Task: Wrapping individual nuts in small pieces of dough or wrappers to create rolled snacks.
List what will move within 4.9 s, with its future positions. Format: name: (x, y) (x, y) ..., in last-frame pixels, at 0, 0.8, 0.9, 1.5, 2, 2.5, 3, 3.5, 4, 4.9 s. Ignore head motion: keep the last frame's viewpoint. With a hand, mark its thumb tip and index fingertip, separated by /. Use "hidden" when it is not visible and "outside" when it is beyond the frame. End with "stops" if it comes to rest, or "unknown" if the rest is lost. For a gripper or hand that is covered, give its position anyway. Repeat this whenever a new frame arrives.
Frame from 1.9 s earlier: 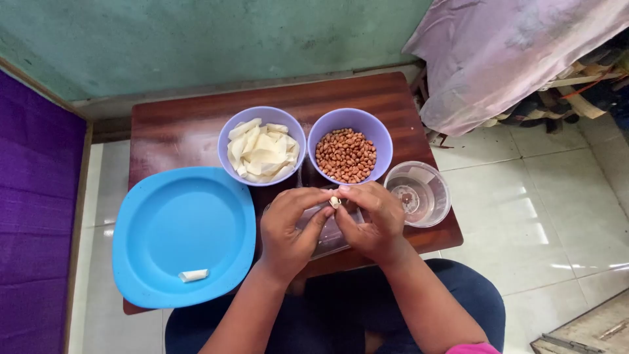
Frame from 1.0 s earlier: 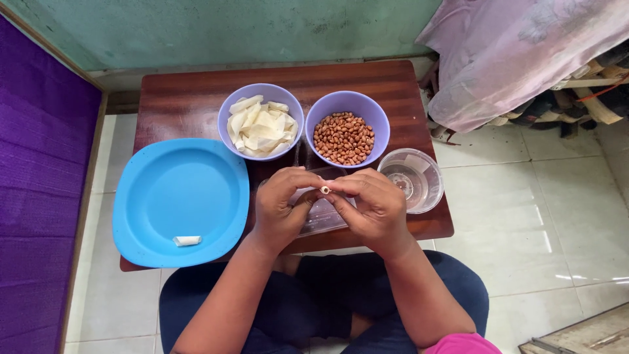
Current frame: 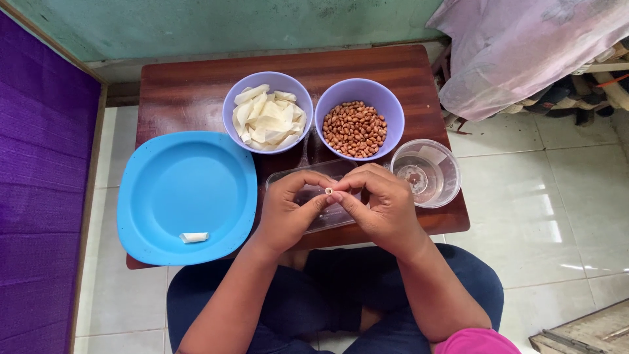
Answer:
left hand: (338, 199)/(334, 192) (330, 188)/(327, 185) (329, 187)/(328, 185) (331, 191)/(329, 188) (330, 190)/(328, 188) (331, 189)/(329, 185) (332, 190)/(331, 186) (335, 191)/(332, 186) (333, 195)/(320, 185) (328, 192)/(321, 187)
right hand: (334, 191)/(334, 191) (337, 186)/(338, 192) (337, 185)/(338, 191) (336, 190)/(336, 191) (338, 192)/(339, 195) (346, 193)/(343, 201) (329, 196)/(331, 185) (335, 192)/(338, 189) (334, 192)/(336, 188) (332, 193)/(330, 185)

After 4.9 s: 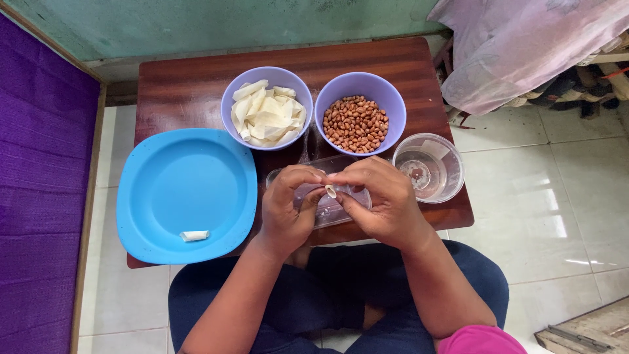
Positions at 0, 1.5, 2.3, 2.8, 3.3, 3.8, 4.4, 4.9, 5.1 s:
small thin white dough wrapper: (331, 191) (336, 183) (328, 184) (323, 189) (322, 189) (320, 184) (321, 183) (327, 187) (327, 189)

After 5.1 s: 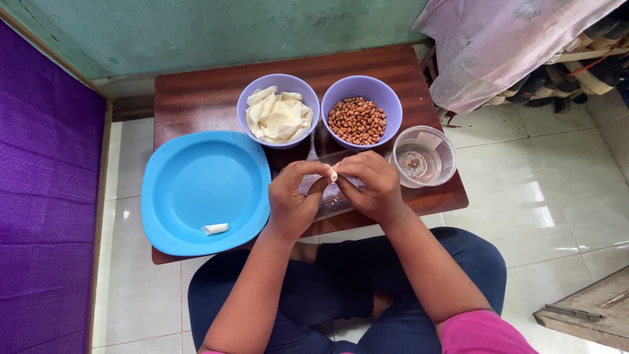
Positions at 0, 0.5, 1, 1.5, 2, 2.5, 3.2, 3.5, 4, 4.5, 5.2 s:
left hand: (331, 176)/(330, 170) (331, 173)/(331, 164) (328, 172)/(326, 167) (330, 176)/(328, 166) (330, 174)/(322, 160) (338, 181)/(329, 171) (344, 190)/(329, 169) (335, 179)/(323, 163) (338, 183)/(331, 171) (324, 173)/(316, 161) (327, 175)/(321, 164)
right hand: (332, 171)/(335, 172) (336, 169)/(336, 172) (337, 174)/(338, 168) (336, 176)/(334, 172) (332, 174)/(334, 167) (335, 174)/(338, 174) (339, 183)/(342, 185) (343, 181)/(347, 185) (347, 175)/(350, 177) (349, 173)/(354, 175) (332, 179)/(341, 157)

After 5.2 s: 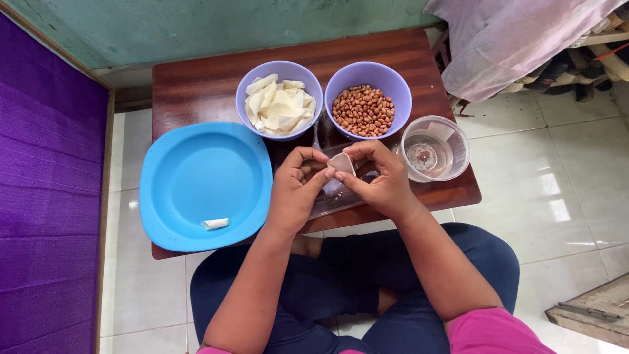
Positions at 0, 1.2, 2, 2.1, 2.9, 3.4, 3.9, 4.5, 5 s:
small thin white dough wrapper: (342, 164) (350, 166) (347, 166) (345, 167) (340, 174) (337, 176) (337, 174) stops
left hand: (331, 170)/(325, 159) (339, 182)/(342, 162) (330, 176)/(334, 149) (326, 173)/(327, 148) (333, 181)/(324, 162) (340, 186)/(323, 169) (342, 185)/(325, 169) (332, 170)/(319, 163) (336, 174)/(315, 170)
right hand: (336, 174)/(346, 151) (339, 177)/(345, 156) (344, 171)/(349, 165) (346, 169)/(348, 170) (347, 172)/(348, 180) (347, 175)/(345, 185) stops

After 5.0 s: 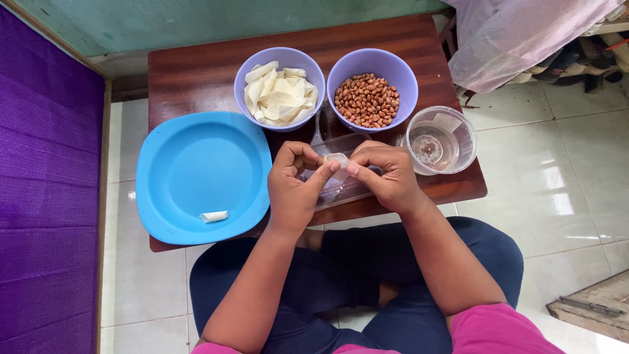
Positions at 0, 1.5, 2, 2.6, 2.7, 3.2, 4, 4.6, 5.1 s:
left hand: (338, 164)/(316, 160) (340, 170)/(324, 162) (345, 176)/(327, 169) (340, 169)/(334, 154) (341, 168)/(331, 153) (339, 162)/(329, 139) (334, 162)/(324, 150) (342, 165)/(323, 142) (345, 166)/(328, 142)
right hand: (349, 164)/(348, 176) (348, 164)/(343, 171) (339, 177)/(344, 178) (341, 160)/(343, 164) (341, 160)/(341, 162) (339, 160)/(337, 155) (338, 166)/(340, 148) (340, 168)/(336, 159) (339, 165)/(338, 153)

